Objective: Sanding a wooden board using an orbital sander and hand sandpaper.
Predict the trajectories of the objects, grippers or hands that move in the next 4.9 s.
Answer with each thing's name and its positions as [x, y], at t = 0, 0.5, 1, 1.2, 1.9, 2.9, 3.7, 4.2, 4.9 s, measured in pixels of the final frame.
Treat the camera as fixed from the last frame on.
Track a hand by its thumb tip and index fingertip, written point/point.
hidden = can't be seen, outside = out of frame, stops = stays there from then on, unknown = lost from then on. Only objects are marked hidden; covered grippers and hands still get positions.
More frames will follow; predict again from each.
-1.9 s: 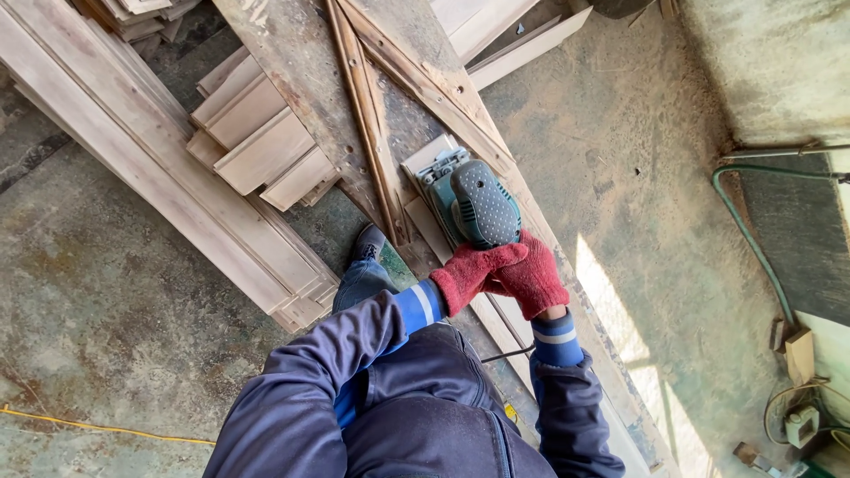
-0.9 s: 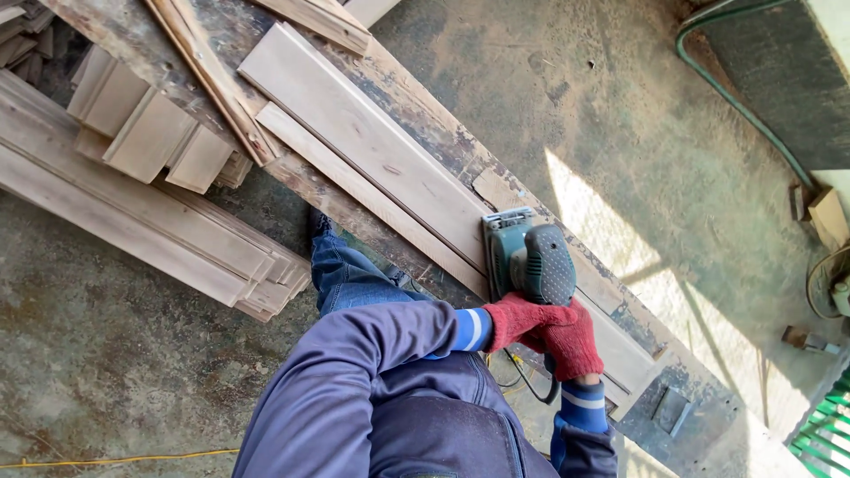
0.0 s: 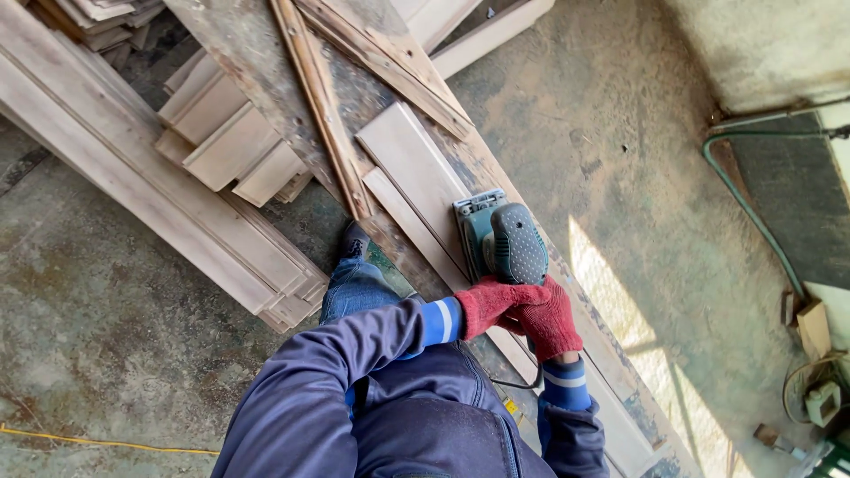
teal orbital sander: [506, 243] [428, 165] [413, 156] [439, 171] [545, 283] [598, 363] [504, 256] [479, 239] [587, 361]
left hand: [542, 293]/[538, 294] [472, 207]/[474, 211] [459, 199]/[460, 200] [481, 215]/[482, 217] [583, 336]/[572, 328] [629, 425]/[597, 402] [545, 305]/[534, 298] [524, 284]/[513, 278] [621, 409]/[599, 396]
right hand: [511, 285]/[522, 289] [444, 207]/[456, 206] [430, 193]/[442, 199] [452, 208]/[460, 211] [547, 329]/[557, 327] [602, 398]/[596, 405] [519, 296]/[520, 294] [498, 280]/[500, 274] [602, 403]/[594, 397]

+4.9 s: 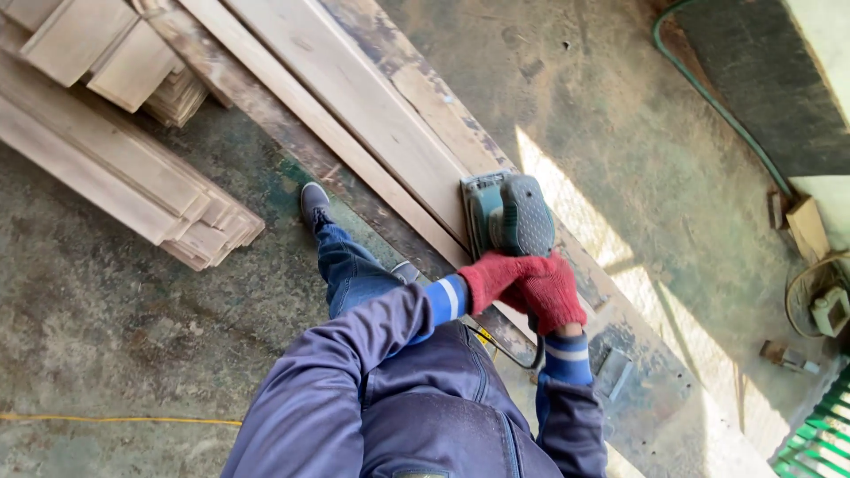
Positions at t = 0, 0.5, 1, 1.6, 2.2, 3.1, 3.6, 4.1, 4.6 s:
teal orbital sander: [513, 216] [580, 288] [523, 227] [537, 255] [612, 344] [585, 321] [636, 367] [592, 322] [520, 231]
left hand: [553, 258]/[538, 260] [625, 350]/[576, 334] [568, 279]/[541, 279] [580, 305]/[552, 297] [652, 408]/[610, 396] [615, 380]/[582, 365] [672, 431]/[633, 421] [640, 384]/[596, 371] [561, 276]/[543, 272]
right hand: [529, 253]/[529, 258] [573, 299]/[569, 305] [534, 278]/[527, 282] [555, 295]/[535, 292] [604, 390]/[596, 388] [594, 370]/[579, 360] [624, 404]/[616, 404] [604, 363]/[593, 365] [552, 276]/[538, 273]

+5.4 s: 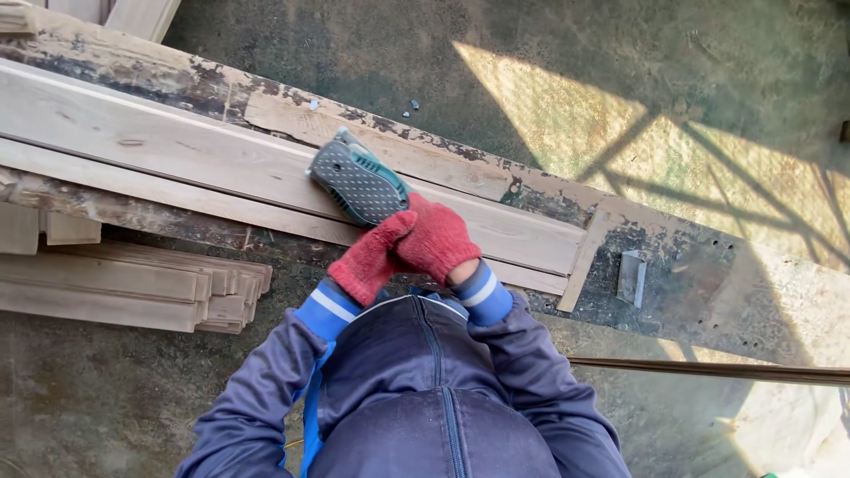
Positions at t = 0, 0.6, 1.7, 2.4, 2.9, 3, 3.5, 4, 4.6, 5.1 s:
teal orbital sander: [360, 182] [533, 251] [486, 231] [305, 174] [166, 153] [137, 148] outside outside [240, 126] [369, 174]
long pale wooden board: [275, 171] [275, 171] [275, 171] [275, 171] [275, 171] [275, 171] [275, 171] [275, 171] [334, 172] [335, 179]
left hand: [412, 213]/[422, 216] [592, 302]/[563, 291] [526, 282]/[511, 283] [342, 212]/[361, 214] [198, 186]/[243, 184] [173, 184]/[216, 178] [74, 110]/[119, 116] [43, 100]/[87, 105] [263, 170]/[294, 181] [387, 223]/[398, 230]
right hand: [399, 216]/[405, 215] [566, 297]/[557, 291] [498, 273]/[513, 270] [335, 208]/[360, 213] [206, 199]/[244, 189] [169, 193]/[210, 185] outside/[31, 115] outside/[5, 98] [255, 174]/[282, 178] [381, 225]/[399, 232]

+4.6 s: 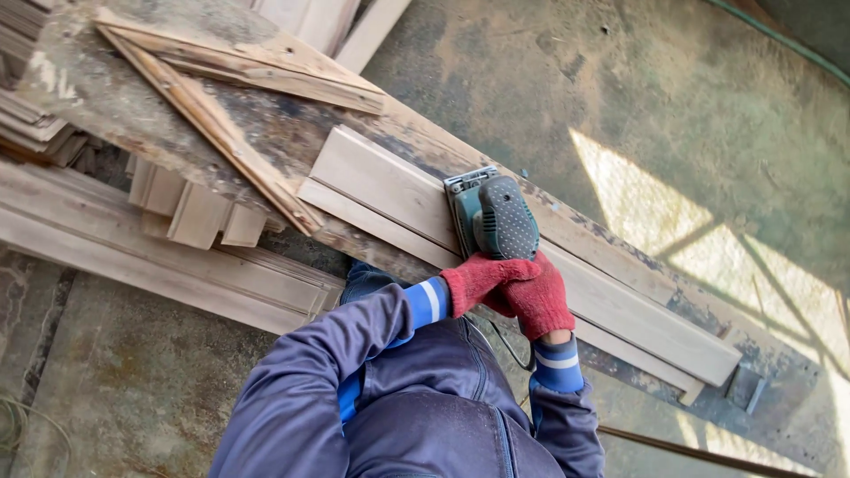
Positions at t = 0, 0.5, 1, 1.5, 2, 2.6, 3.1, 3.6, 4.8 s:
teal orbital sander: [495, 216] [584, 274] [541, 264] [531, 242] [656, 336] [571, 271] [462, 200] [418, 184] [680, 343]
long pale wooden board: [546, 262] [532, 262] [583, 290] [624, 282] [628, 284] [627, 283] [575, 272] [575, 272] [617, 294]
left hand: [536, 270]/[520, 267] [625, 332]/[594, 323] [408, 226]/[411, 208] [411, 173]/[392, 141] [409, 173]/[392, 140] [399, 174]/[383, 138] [349, 193]/[342, 180] [353, 192]/[339, 187] [441, 175]/[438, 151]
right hand: [514, 266]/[515, 264] [590, 320]/[590, 323] [525, 305]/[549, 302] [518, 283]/[542, 282] [632, 365]/[642, 377] [558, 310]/[582, 311] [455, 248]/[487, 237] [414, 230]/[447, 222] [667, 379]/[675, 386]

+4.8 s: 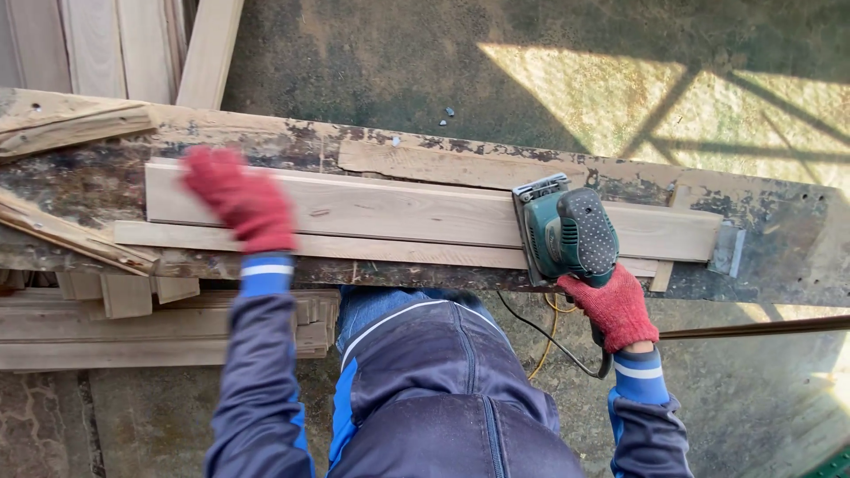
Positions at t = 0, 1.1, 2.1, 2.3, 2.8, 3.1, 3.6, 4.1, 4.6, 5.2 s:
teal orbital sander: [568, 235] [386, 197] [619, 242] [573, 240] [556, 233] [624, 228] [668, 238] [600, 242] [461, 224] [528, 221]
long pale wooden board: [438, 216] [337, 194] [385, 217] [377, 221] [360, 211] stops
left hand: [243, 168]/[207, 148] [272, 169]/[231, 144] [366, 178]/[347, 143] [418, 185]/[384, 155] [422, 185]/[390, 156] [423, 184]/[391, 156] [423, 182]/[394, 153] [413, 180]/[387, 151] [323, 183]/[281, 159] [329, 186]/[291, 165]
right hand: [562, 282]/[581, 285] [397, 245]/[430, 229] [611, 283]/[633, 282] [574, 280]/[595, 274] [559, 277]/[581, 263] [621, 270]/[644, 267] [654, 278]/[671, 288] [598, 285]/[621, 282] [480, 262]/[495, 256] [532, 264]/[556, 255]

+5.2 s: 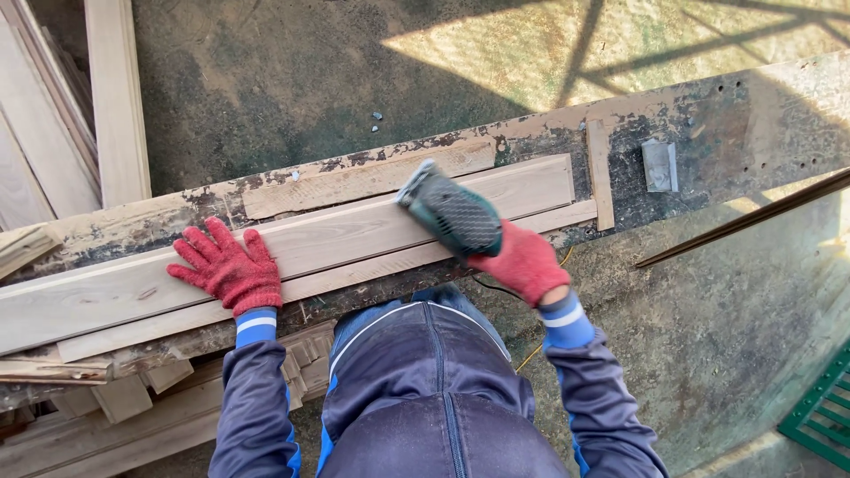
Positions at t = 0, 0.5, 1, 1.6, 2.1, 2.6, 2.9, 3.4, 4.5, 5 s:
teal orbital sander: [453, 214] [594, 185] [633, 280] [709, 256] [698, 177] [719, 145] stops
folded gray sandpaper: [660, 166] [660, 166] [660, 166] [660, 166] [660, 166] [636, 171] [555, 164] [492, 163] [543, 147] [542, 162]
left hand: [254, 231]/[212, 221] [255, 227]/[214, 218] [256, 222]/[213, 208] [300, 228]/[246, 216] [384, 262]/[336, 257] [309, 267]/[260, 268] [255, 226]/[209, 209] [242, 220]/[206, 195] stops
right hand: [462, 258]/[491, 240] [580, 232]/[599, 239] [629, 318]/[626, 315] [701, 284]/[701, 284] [693, 211]/[711, 218] [618, 187]/[648, 166] [555, 190]/[561, 173] [455, 197]/[479, 165] [502, 182]/[528, 153] [505, 196]/[531, 169]

